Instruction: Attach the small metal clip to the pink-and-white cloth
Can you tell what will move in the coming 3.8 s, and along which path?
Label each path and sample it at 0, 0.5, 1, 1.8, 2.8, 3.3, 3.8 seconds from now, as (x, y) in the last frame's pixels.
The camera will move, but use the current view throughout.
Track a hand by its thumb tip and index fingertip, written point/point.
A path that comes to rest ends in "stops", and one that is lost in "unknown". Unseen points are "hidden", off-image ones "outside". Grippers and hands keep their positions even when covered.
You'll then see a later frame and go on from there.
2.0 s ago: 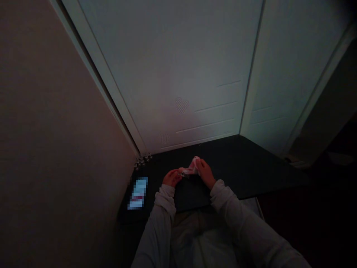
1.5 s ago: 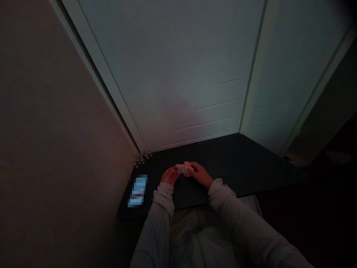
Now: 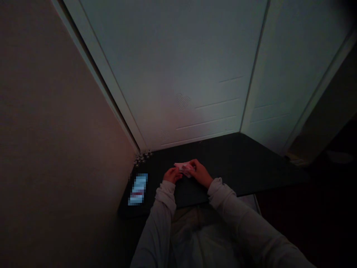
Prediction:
right hand: (188, 170)/(188, 165) (187, 172)/(185, 170) stops

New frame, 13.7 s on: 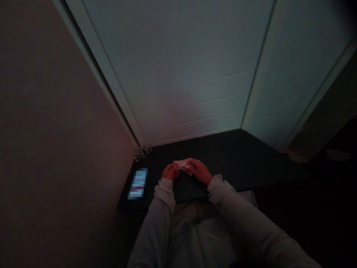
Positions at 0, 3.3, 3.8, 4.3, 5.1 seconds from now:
pink-and-white cloth: (186, 165) (192, 161) (192, 161) (192, 161) hidden
small clear stemmed glass: (182, 167) hidden hidden (164, 166) (151, 156)
right hand: (188, 168)/(186, 165) (240, 178)/(228, 180) (234, 188)/(225, 181) (187, 160)/(189, 160) unknown

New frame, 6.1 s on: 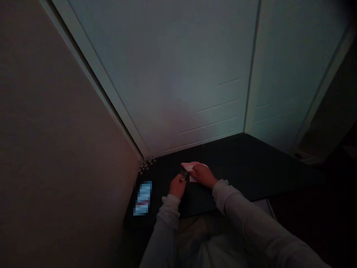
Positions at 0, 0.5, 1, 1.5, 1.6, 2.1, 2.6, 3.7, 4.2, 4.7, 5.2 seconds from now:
pink-and-white cloth: (192, 169) (194, 169) (194, 174) (195, 174) (195, 174) (195, 173) (193, 175) (192, 176) (192, 178) (192, 178) (190, 178)
left hand: (184, 181)/(187, 180) (192, 178)/(193, 177) (192, 178)/(191, 175) (192, 177)/(190, 175) (193, 179)/(191, 174) (193, 179)/(190, 173) (190, 176)/(188, 174) (185, 174)/(185, 174) (183, 174)/(185, 175) (184, 174)/(185, 173) (176, 174)/(177, 173)
right hand: (192, 170)/(193, 171) (197, 163)/(193, 167) (193, 168)/(194, 174) (194, 168)/(196, 174) (195, 167)/(196, 173) (197, 166)/(195, 168) (192, 173)/(191, 170) (197, 169)/(193, 168) (195, 173)/(193, 172) (196, 172)/(194, 172) (194, 174)/(191, 175)

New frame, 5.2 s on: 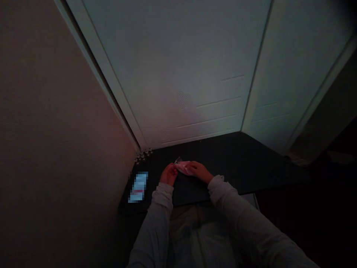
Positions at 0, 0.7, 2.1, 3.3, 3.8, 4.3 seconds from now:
pink-and-white cloth: (185, 167) (191, 170) (192, 169) (189, 167) (191, 168) (193, 169)
small clear stemmed glass: (177, 162) (188, 162) (207, 155) (213, 135) (212, 128) (212, 132)
left hand: (172, 165)/(172, 164) (183, 171)/(180, 165) (179, 169)/(179, 167) (185, 174)/(187, 172) unknown
right hand: (189, 166)/(186, 167) (191, 161)/(189, 160) (209, 157)/(211, 154) (210, 146)/(213, 141) (210, 139)/(212, 135) (213, 141)/(214, 138)

